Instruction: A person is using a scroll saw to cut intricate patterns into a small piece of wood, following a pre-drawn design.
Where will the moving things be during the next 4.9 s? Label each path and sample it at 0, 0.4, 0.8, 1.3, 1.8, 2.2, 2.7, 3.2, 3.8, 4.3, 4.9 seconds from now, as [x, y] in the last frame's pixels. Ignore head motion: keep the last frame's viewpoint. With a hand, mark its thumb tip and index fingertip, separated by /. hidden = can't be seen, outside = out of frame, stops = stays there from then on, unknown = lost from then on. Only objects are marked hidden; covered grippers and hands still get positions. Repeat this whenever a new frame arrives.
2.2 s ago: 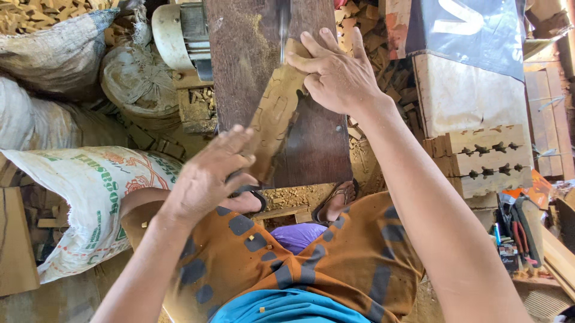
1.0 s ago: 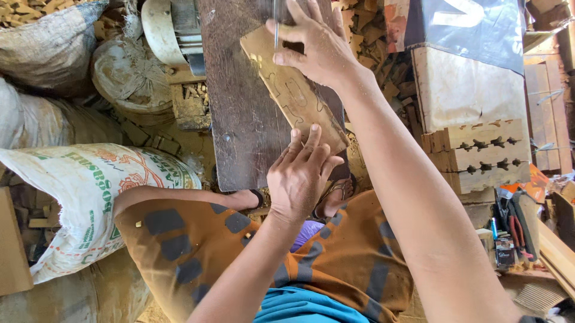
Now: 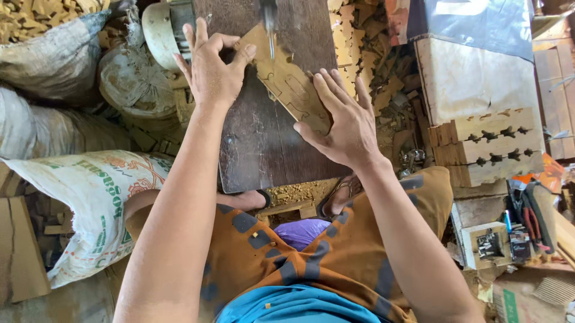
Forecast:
wooden board with drawn pattern: [291, 85] [288, 78] [290, 76] [291, 80] [290, 82] [290, 80] [287, 69] [279, 68] [276, 64] [276, 61] [270, 42]
left hand: [252, 48]/[243, 46] [249, 47]/[238, 44] [251, 40]/[241, 39] [260, 30]/[252, 24] [269, 27]/[263, 24] [264, 29]/[270, 24] [269, 57]/[242, 16] [260, 75]/[241, 40] [257, 79]/[229, 65] [257, 78]/[228, 64] [255, 72]/[225, 36]
right hand: [298, 121]/[317, 74] [302, 114]/[315, 64] [297, 113]/[317, 65] [284, 116]/[318, 76] [274, 122]/[309, 88] [274, 119]/[308, 86] [291, 116]/[307, 63] [313, 96]/[296, 52] [313, 77]/[293, 46] [313, 72]/[292, 41] [306, 65]/[294, 26]

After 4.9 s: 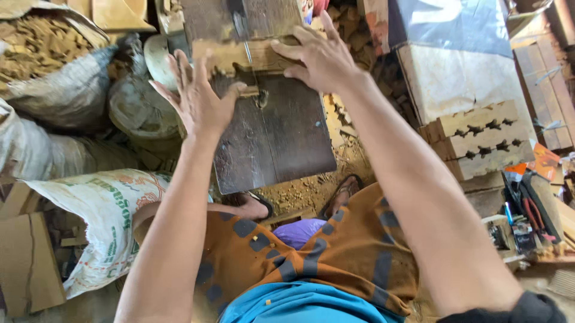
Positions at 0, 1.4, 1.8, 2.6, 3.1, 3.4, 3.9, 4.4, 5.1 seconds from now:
wooden board with drawn pattern: [252, 57] [266, 146] [268, 128] [260, 121] [260, 121] [258, 122] [260, 117] [258, 118] [245, 99]
left hand: [241, 83]/[212, 55] [253, 204]/[223, 163] [260, 186]/[225, 155] [254, 177]/[220, 146] [252, 177]/[220, 146] [253, 177]/[220, 146] [258, 176]/[223, 143] [251, 175]/[217, 139] [198, 69]/[187, 53]
right hand: [286, 74]/[271, 42] [305, 124]/[288, 103] [287, 94]/[280, 80] [281, 83]/[274, 70] [280, 83]/[272, 70] [281, 83]/[271, 69] [280, 78]/[270, 65] [282, 82]/[272, 70] [261, 131]/[278, 98]

